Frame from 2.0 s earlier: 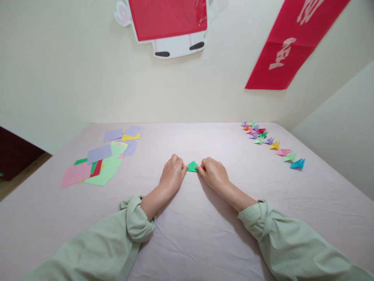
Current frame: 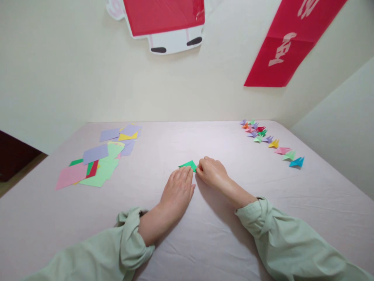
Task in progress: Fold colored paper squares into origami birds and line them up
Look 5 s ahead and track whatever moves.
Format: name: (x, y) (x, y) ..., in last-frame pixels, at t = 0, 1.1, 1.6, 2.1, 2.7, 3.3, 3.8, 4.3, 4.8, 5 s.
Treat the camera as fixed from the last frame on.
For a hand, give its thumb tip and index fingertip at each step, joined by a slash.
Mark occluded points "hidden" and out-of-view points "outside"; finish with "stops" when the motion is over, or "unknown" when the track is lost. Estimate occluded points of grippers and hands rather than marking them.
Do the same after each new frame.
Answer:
left hand: (192, 184)/(194, 171) (193, 186)/(192, 171) (193, 186)/(192, 171) (193, 186)/(192, 172) (183, 182)/(182, 171) (185, 173)/(186, 164) (180, 174)/(187, 175) (187, 170)/(188, 167) (182, 172)/(189, 168) (181, 177)/(191, 168)
right hand: (200, 167)/(201, 170) (199, 166)/(201, 170) (204, 166)/(198, 164) (199, 176)/(195, 177) (208, 177)/(206, 182) (203, 171)/(199, 170) (203, 174)/(194, 173) (204, 172)/(192, 167) (205, 171)/(194, 166) (205, 172)/(195, 166)

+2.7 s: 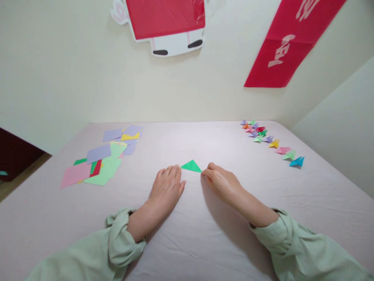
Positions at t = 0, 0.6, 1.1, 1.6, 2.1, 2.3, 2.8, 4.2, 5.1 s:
left hand: (183, 181)/(183, 170) (185, 172)/(187, 163) (181, 173)/(188, 174) (187, 169)/(188, 166) (183, 171)/(190, 168) (182, 176)/(192, 167) (184, 174)/(191, 172) (192, 173)/(193, 172) (186, 168)/(182, 163)
right hand: (208, 176)/(206, 181) (204, 170)/(199, 169) (203, 173)/(194, 172) (204, 171)/(193, 166) (205, 170)/(194, 165) (205, 171)/(196, 165) (202, 171)/(197, 170) (197, 172)/(196, 164) (199, 170)/(202, 170)

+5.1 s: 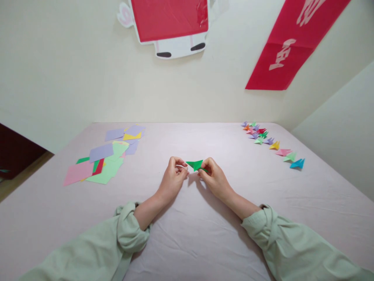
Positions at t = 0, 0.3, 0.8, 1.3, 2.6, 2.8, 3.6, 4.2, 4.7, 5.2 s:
left hand: (187, 168)/(184, 163) (191, 174)/(196, 169) (189, 174)/(195, 173) (184, 175)/(193, 169) (188, 171)/(193, 171) (190, 172)/(194, 168) (186, 175)/(194, 171) (186, 172)/(192, 170) (187, 170)/(190, 169) (189, 175)/(194, 171)
right hand: (200, 171)/(203, 170) (200, 171)/(202, 171) (199, 171)/(193, 166) (203, 173)/(198, 171) (201, 171)/(199, 173) (202, 170)/(199, 172) (201, 173)/(196, 173) stops

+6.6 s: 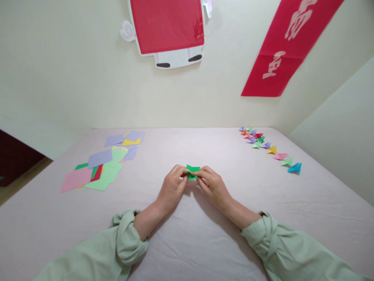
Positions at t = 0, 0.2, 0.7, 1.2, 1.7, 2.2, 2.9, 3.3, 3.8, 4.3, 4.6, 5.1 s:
green origami paper: (193, 172) (193, 172) (193, 173) (194, 171) (193, 175) (193, 179) (192, 182) (193, 183) (192, 179) (192, 176) stops
left hand: (187, 176)/(192, 176) (189, 178)/(192, 180) (190, 179)/(192, 179) (192, 178)/(190, 176) (191, 180)/(193, 183) (190, 180)/(190, 186) (190, 181)/(189, 187) (191, 182)/(193, 187) (190, 182)/(191, 186) (192, 178)/(191, 185) (192, 176)/(193, 180) (190, 179)/(193, 179)
right hand: (198, 178)/(190, 177) (198, 177)/(193, 179) (199, 178)/(194, 179) (198, 177)/(198, 172) (197, 179)/(196, 180) (197, 181)/(195, 184) (196, 181)/(194, 183) (197, 183)/(196, 185) (196, 180)/(195, 182) (197, 178)/(197, 173) (197, 181)/(199, 178) (198, 179)/(198, 179)

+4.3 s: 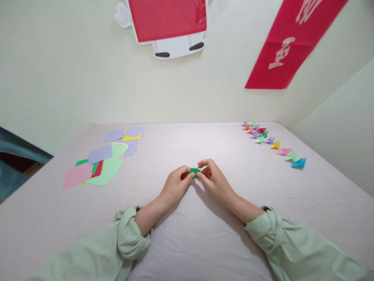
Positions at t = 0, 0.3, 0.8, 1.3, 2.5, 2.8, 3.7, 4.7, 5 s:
green origami paper: (195, 172) (195, 169) (195, 171) (195, 171) (195, 174) (195, 174) (200, 179) (191, 170) (190, 169)
left hand: (195, 174)/(193, 181) (195, 172)/(195, 176) (193, 174)/(196, 174) (193, 173)/(193, 174) (194, 172)/(193, 175) (197, 174)/(194, 177) (199, 177)/(195, 185) (190, 166)/(188, 174) (192, 169)/(188, 174)
right hand: (199, 174)/(199, 168) (200, 176)/(202, 173) (201, 174)/(201, 174) (199, 174)/(200, 172) (201, 170)/(201, 178) (199, 174)/(200, 178) (198, 170)/(201, 178) (192, 171)/(197, 176) (193, 170)/(199, 180)

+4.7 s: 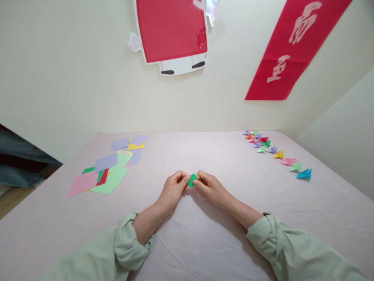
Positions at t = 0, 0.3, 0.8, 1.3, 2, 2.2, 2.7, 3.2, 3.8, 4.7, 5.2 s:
left hand: (192, 176)/(190, 183) (194, 179)/(190, 184) (195, 181)/(190, 191) (192, 185)/(195, 187) (191, 189)/(190, 187) (190, 187)/(189, 187) (188, 189)/(188, 191) (186, 196)/(189, 194) (186, 202)/(190, 193) (186, 208)/(188, 199) (188, 205)/(192, 191)
right hand: (193, 181)/(199, 186) (195, 180)/(201, 191) (200, 177)/(199, 176) (200, 180)/(197, 180) (200, 184)/(195, 185) (200, 185)/(194, 185) (201, 186)/(195, 187) (197, 185)/(194, 187) (194, 182)/(194, 184) (194, 182)/(194, 182) (196, 184)/(192, 184)

